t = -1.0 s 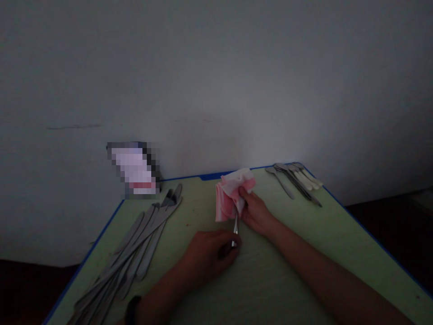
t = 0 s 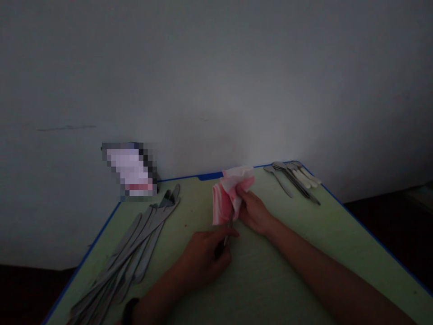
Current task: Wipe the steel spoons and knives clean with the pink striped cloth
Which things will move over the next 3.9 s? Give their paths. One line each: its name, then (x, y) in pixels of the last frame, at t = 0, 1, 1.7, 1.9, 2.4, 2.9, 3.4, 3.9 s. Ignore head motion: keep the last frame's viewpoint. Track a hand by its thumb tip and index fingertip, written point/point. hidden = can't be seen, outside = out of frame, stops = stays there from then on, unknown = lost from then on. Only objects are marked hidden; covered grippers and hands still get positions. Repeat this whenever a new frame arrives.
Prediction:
pink striped cloth: (230, 193) (227, 198) (224, 200) (224, 200) (224, 206) (225, 205) (229, 199) (225, 199)
steel spoon: (230, 223) (228, 223) (227, 220) (227, 223) (226, 228) (225, 230) (232, 223) (228, 218)
left hand: (225, 251)/(236, 239) (227, 243)/(235, 244) (227, 244)/(235, 246) (228, 244)/(235, 247) (228, 246)/(235, 251) (230, 246)/(236, 247) (233, 263)/(243, 258) (230, 241)/(239, 232)
right hand: (236, 189)/(234, 190) (238, 193)/(235, 189) (239, 187)/(232, 192) (235, 189)/(229, 192) (230, 201)/(227, 194) (231, 195)/(228, 194) (237, 187)/(233, 188) (231, 195)/(229, 192)

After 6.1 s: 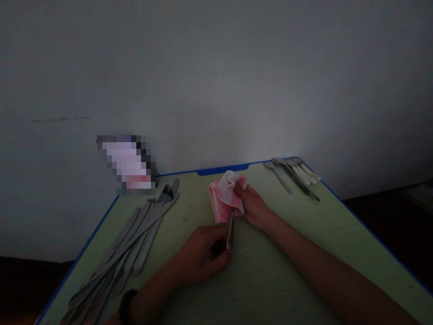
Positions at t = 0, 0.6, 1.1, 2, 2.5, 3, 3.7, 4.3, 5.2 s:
pink striped cloth: (227, 195) (226, 196) (228, 192) (229, 193) (235, 188) (229, 191) (242, 189) (229, 193) (231, 190)
steel spoon: (231, 219) (230, 219) (232, 213) (231, 217) (235, 210) (236, 214) (235, 204) (231, 214) (232, 212)
left hand: (227, 254)/(225, 256) (226, 250)/(226, 249) (230, 243)/(231, 243) (227, 249)/(235, 241) (231, 237)/(238, 228) (235, 250)/(236, 241) (229, 234)/(234, 221) (230, 240)/(230, 238) (227, 243)/(228, 243)
right hand: (234, 185)/(231, 183) (232, 189)/(230, 186) (238, 183)/(233, 188) (234, 186)/(231, 184) (246, 175)/(237, 178) (237, 183)/(234, 184) (250, 179)/(241, 182) (234, 185)/(231, 188) (239, 180)/(233, 184)

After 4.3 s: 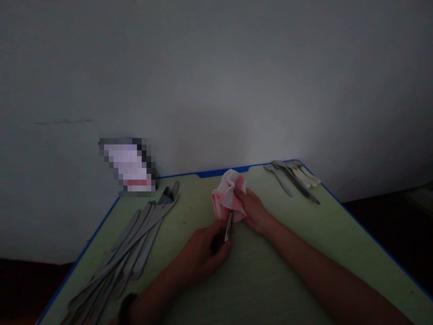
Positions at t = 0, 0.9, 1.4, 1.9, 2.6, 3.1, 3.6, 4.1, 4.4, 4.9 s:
steel spoon: (231, 217) (232, 214) (228, 216) (229, 222) (234, 227) (233, 226) (227, 216) (222, 217) (222, 219) (229, 210)
left hand: (229, 243)/(230, 241) (227, 246)/(228, 246) (225, 245)/(229, 239) (230, 251)/(230, 229) (242, 273)/(239, 254) (230, 261)/(240, 251) (222, 241)/(233, 240) (221, 235)/(222, 246) (222, 241)/(223, 253) (222, 231)/(226, 232)
right hand: (234, 188)/(231, 190) (239, 182)/(234, 186) (234, 188)/(232, 190) (231, 193)/(228, 192) (238, 184)/(229, 194) (232, 191)/(227, 195) (234, 189)/(230, 186) (233, 190)/(229, 192) (233, 192)/(229, 208) (235, 189)/(234, 190)

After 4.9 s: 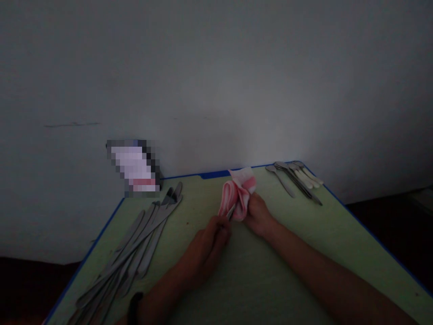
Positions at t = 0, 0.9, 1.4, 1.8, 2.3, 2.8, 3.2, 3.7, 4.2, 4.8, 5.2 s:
pink striped cloth: (237, 194) (237, 197) (233, 202) (226, 217) (227, 217) (228, 201) (230, 196) (225, 204) (230, 197) (231, 197) (227, 209)
steel spoon: (231, 211) (231, 212) (233, 190) (220, 205) (216, 210) (224, 218) (227, 214) (226, 217) (231, 214) (231, 208) (226, 205)
left hand: (225, 232)/(228, 233) (224, 228)/(220, 229) (225, 225)/(220, 226) (211, 212)/(205, 206) (218, 215)/(218, 218) (227, 231)/(224, 226) (226, 234)/(221, 235) (225, 232)/(221, 233) (229, 238)/(227, 219) (221, 222)/(222, 230) (216, 220)/(219, 234)
right hand: (237, 190)/(236, 191) (245, 184)/(240, 190) (235, 191)/(229, 195) (228, 212)/(222, 203) (226, 213)/(218, 204) (227, 208)/(218, 199) (232, 205)/(224, 190) (227, 213)/(222, 201) (234, 203)/(229, 192) (231, 205)/(228, 194) (224, 218)/(218, 207)

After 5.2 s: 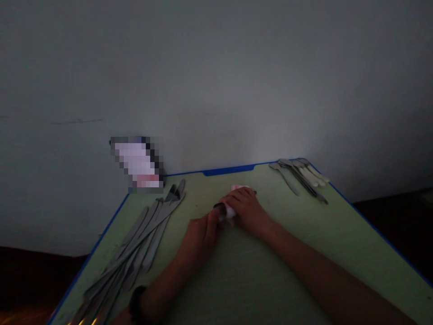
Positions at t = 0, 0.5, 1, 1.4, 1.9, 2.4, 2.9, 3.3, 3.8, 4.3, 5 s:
pink striped cloth: (231, 206) (227, 207) (226, 219) (222, 221) (237, 194) (236, 192) (233, 195) (232, 195) (230, 198) (240, 184) (235, 192)
steel spoon: (230, 202) (219, 203) (216, 202) (228, 223) (238, 196) (237, 198) (227, 219) (229, 214) (229, 220) (235, 212) (230, 216)
left hand: (220, 216)/(223, 230) (216, 208)/(216, 223) (207, 202)/(209, 200) (209, 203)/(212, 196) (234, 223)/(231, 217) (228, 223)/(226, 202) (224, 228)/(235, 222) (227, 232)/(237, 236) (228, 238)/(237, 245) (229, 242)/(239, 251) (225, 238)/(234, 246)
right hand: (228, 214)/(222, 204) (229, 202)/(226, 196) (224, 208)/(224, 209) (219, 211)/(223, 219) (241, 184)/(235, 185) (242, 184)/(239, 184) (238, 187)/(238, 183) (242, 184)/(236, 190) (235, 189)/(231, 194) (256, 172)/(242, 175) (240, 185)/(234, 196)

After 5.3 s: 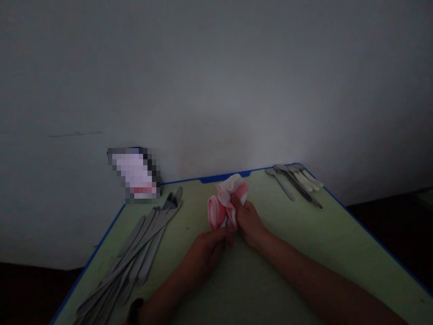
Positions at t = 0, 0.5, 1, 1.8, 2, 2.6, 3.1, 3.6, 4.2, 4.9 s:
pink striped cloth: (227, 200) (255, 188) (214, 217) (214, 217) (214, 217) (214, 217) (214, 217) (214, 217) (203, 228) (261, 194)
steel spoon: (224, 223) (223, 208) (229, 215) (286, 173) (283, 175) (281, 175) (286, 183) (286, 183) (286, 183) hidden
steel table knife: (135, 252) (135, 252) (135, 252) (135, 252) (135, 252) (135, 252) (135, 252) (135, 252) (142, 247) (203, 236)
left hand: (222, 242)/(228, 250) (216, 236)/(222, 245) (225, 246)/(226, 260) (230, 238)/(235, 234) (230, 238)/(235, 235) (231, 238)/(235, 238) (228, 236)/(233, 240) (144, 241)/(144, 230) (151, 244)/(145, 248) (211, 225)/(213, 227)
right hand: (234, 196)/(228, 208) (258, 182)/(250, 186) (233, 217)/(227, 221) (289, 178)/(290, 178) (282, 178)/(284, 177) (278, 180)/(280, 179) (253, 203)/(250, 195) (230, 224)/(222, 212) (225, 234)/(222, 215) (260, 191)/(256, 187)

